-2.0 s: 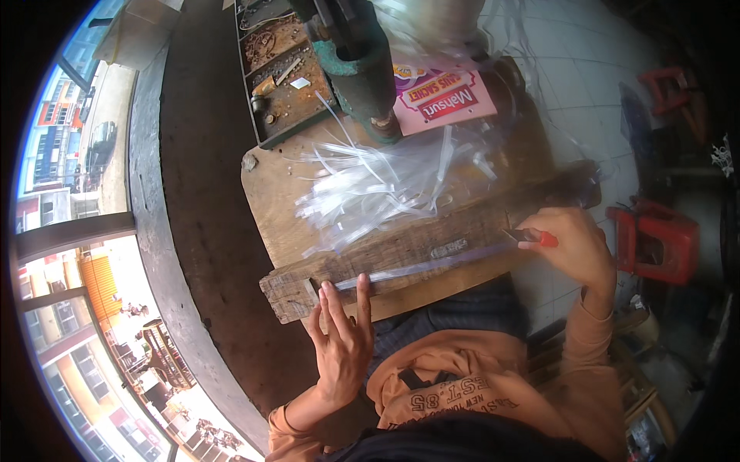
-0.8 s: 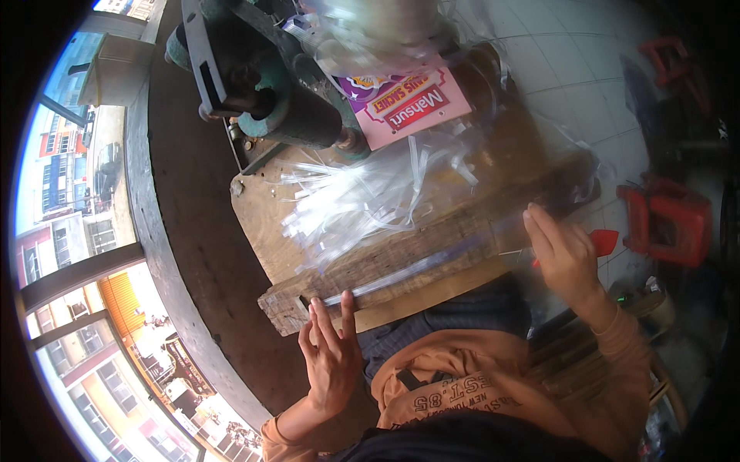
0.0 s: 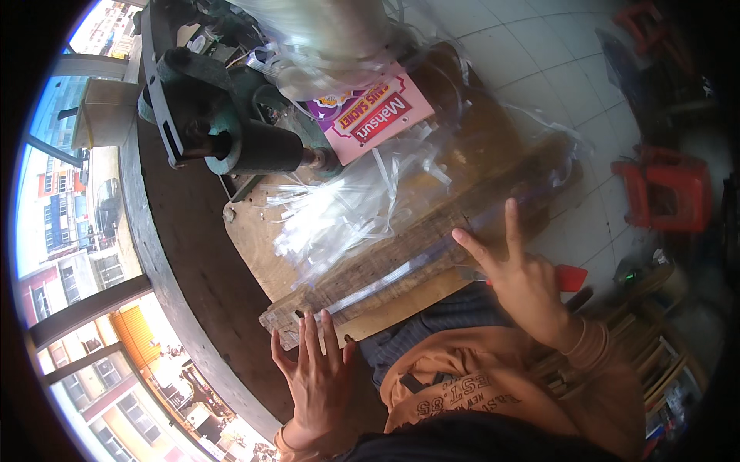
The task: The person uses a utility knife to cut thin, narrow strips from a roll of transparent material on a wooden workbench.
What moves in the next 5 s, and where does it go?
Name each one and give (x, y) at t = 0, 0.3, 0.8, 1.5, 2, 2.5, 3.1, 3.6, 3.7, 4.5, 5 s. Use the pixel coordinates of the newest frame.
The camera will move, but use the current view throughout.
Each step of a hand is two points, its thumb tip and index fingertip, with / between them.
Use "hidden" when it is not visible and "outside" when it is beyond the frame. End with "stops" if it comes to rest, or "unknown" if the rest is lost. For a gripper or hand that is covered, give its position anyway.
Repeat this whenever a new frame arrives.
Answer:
red utility knife: (532, 277) (532, 277) (532, 279) (489, 270) (490, 264) (491, 261) (491, 260) (490, 260) (489, 257) (484, 251) (491, 258)
long bundle of transparent ribbon: (425, 256) (431, 253) (459, 240) (459, 236) (459, 233) stops
left hand: (343, 346)/(322, 314) (414, 265)/(448, 235) (448, 263)/(493, 227) unknown
right hand: (504, 257)/(457, 230) (504, 258)/(458, 228) (496, 267)/(474, 231) (484, 277)/(490, 253) (482, 268)/(493, 260) (482, 267)/(493, 259) (480, 266)/(493, 257) (482, 268)/(494, 262) (482, 267)/(495, 262) (482, 260)/(492, 254) (483, 268)/(495, 267)

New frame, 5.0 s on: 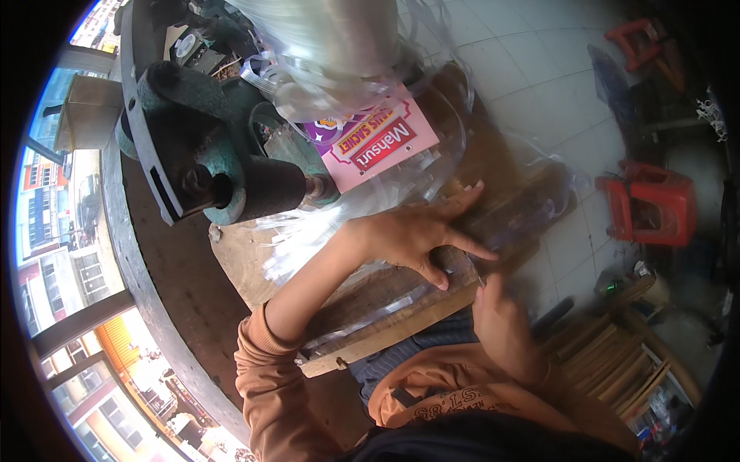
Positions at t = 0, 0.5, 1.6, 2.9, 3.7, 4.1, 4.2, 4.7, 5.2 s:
red utility knife: (482, 283) (478, 281) (531, 233) (522, 291) (547, 288) (605, 153) (612, 139) (636, 108) (614, 174)
long bundle of transparent ribbon: (459, 260) (457, 260) (531, 216) (531, 246) (435, 362) (414, 322) (416, 313) (370, 331) (417, 325)
bunch of short transparent strips: hidden hidden (381, 306) (336, 264) hidden hidden hidden hidden hidden
left hand: (443, 294)/(489, 258) (441, 295)/(490, 260) (449, 279)/(496, 249) (382, 270)/(372, 243) (343, 416)/(337, 410) (264, 423)/(262, 412) (253, 417)/(251, 409) (226, 413)/(225, 405) (302, 378)/(301, 379)
right hand: (474, 292)/(487, 291) (474, 288)/(486, 289) (517, 231)/(523, 220) (501, 288)/(506, 282) (514, 288)/(533, 272) (579, 145)/(595, 135) (593, 133)/(605, 123) (622, 93)/(624, 83) (590, 166)/(577, 154)

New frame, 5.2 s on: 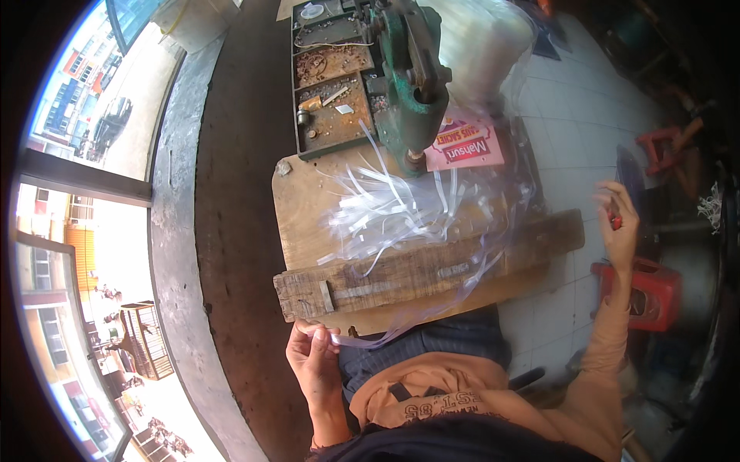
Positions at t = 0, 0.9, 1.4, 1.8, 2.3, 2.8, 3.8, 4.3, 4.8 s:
red utility knife: (615, 218) (601, 251) (582, 260) (464, 336) (455, 339) (451, 336) (432, 320) (372, 304) (366, 307)
long bundle of transparent ribbon: (451, 300) (463, 343) (454, 321) (426, 325) (412, 312) (412, 307) (397, 306) (353, 298) (352, 303)
left hand: (318, 329)/(314, 332) (256, 403)/(263, 398) (374, 362)/(366, 359) (416, 326)/(406, 325) (403, 316)/(397, 298) (399, 312)/(393, 302) (385, 311)/(383, 304) (329, 311)/(321, 306) (359, 335)/(350, 320)
right hand: (598, 211)/(591, 199) (587, 239)/(593, 234) (578, 253)/(571, 238) (438, 337)/(434, 311) (437, 323)/(426, 303) (436, 315)/(426, 292) (416, 314)/(405, 288) (363, 305)/(363, 292) (358, 305)/(361, 296)

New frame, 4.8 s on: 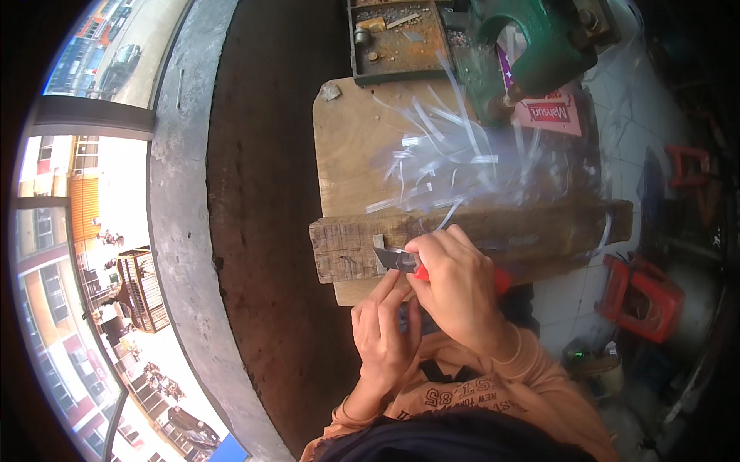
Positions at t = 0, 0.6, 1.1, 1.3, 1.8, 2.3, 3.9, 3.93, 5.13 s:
red utility knife: (423, 270) (421, 271) (418, 266) (418, 265) (420, 264) (461, 262) (584, 260) (583, 262) (566, 312)
long bundle of transparent ribbon: (405, 263) (405, 264) (406, 262) (407, 261) (409, 258) (415, 254) (495, 247) (495, 247) (513, 241)
left hand: (404, 300)/(402, 284) (428, 309)/(414, 283) (426, 311)/(410, 284) (426, 313)/(408, 284) (423, 311)/(411, 279) (400, 299)/(397, 262) (369, 301)/(377, 265) (367, 301)/(377, 266) (470, 253)/(476, 205)
right hand: (413, 267)/(419, 256) (414, 265)/(411, 252) (413, 265)/(415, 253) (411, 264)/(415, 252) (408, 262)/(413, 250) (420, 257)/(429, 246) (572, 251)/(574, 234) (571, 252)/(573, 235) (561, 281)/(557, 232)

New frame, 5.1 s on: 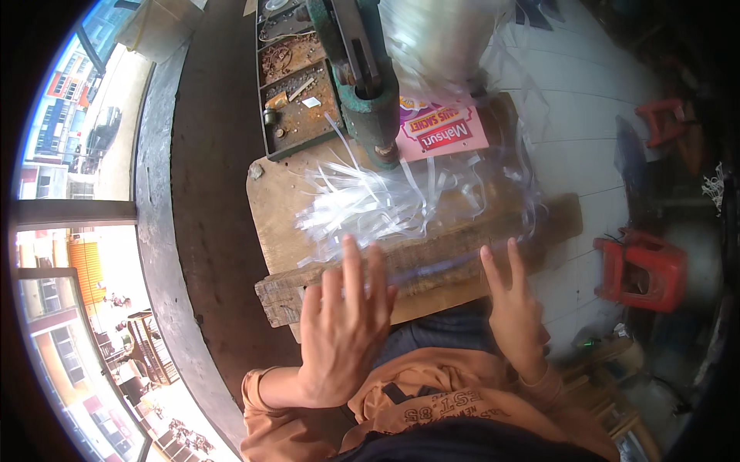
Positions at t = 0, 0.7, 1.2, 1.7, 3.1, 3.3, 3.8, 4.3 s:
red utility knife: (515, 323) (510, 311) (510, 297) (504, 282) (489, 283) (487, 284) (518, 287) (526, 248)
long bundle of transparent ribbon: (445, 266) (479, 261) (486, 258) (484, 258) (484, 262) (485, 264) (518, 237) (519, 215)
bunch of short transparent strips: hidden hidden hidden hidden hidden hidden (422, 271) (451, 260)
left hand: (377, 291)/(368, 250) (474, 266)/(506, 246) (471, 270)/(506, 248) (472, 270)/(507, 247) (467, 277)/(504, 253) (466, 278)/(505, 256) (464, 267)/(504, 246) (466, 261)/(499, 245)
right hand: (509, 293)/(486, 248) (505, 298)/(487, 253) (506, 289)/(510, 272) (498, 281)/(504, 284) (483, 288)/(495, 281) (481, 291)/(494, 286) (506, 280)/(515, 277) (525, 252)/(522, 217)

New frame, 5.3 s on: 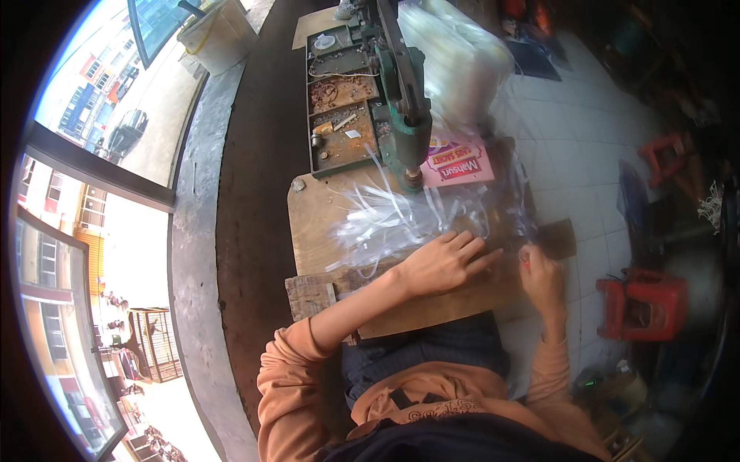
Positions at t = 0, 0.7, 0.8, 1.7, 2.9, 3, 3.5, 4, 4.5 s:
red utility knife: (526, 261) (557, 290) (548, 306) (453, 379) (544, 42) (544, 37) (537, 30) (692, 214) (542, 312)
long bundle of transparent ribbon: (524, 229) (514, 251) (507, 264) (494, 259) (516, 171) (515, 166) (528, 204) (533, 206) (498, 226)
bunch of short transparent strips: (445, 256) (432, 213) (429, 220) hidden hidden hidden hidden hidden hidden
left hand: (468, 267)/(502, 246) (465, 201)/(478, 182) (480, 230)/(495, 201) (472, 313)/(490, 292) (487, 275)/(507, 246) (485, 275)/(508, 246) (489, 334)/(520, 312) (500, 335)/(479, 254) (496, 310)/(508, 315)
right hand: (522, 260)/(526, 253) (534, 278)/(531, 284) (523, 302)/(522, 305) (449, 394)/(427, 387) outside outside outside unknown

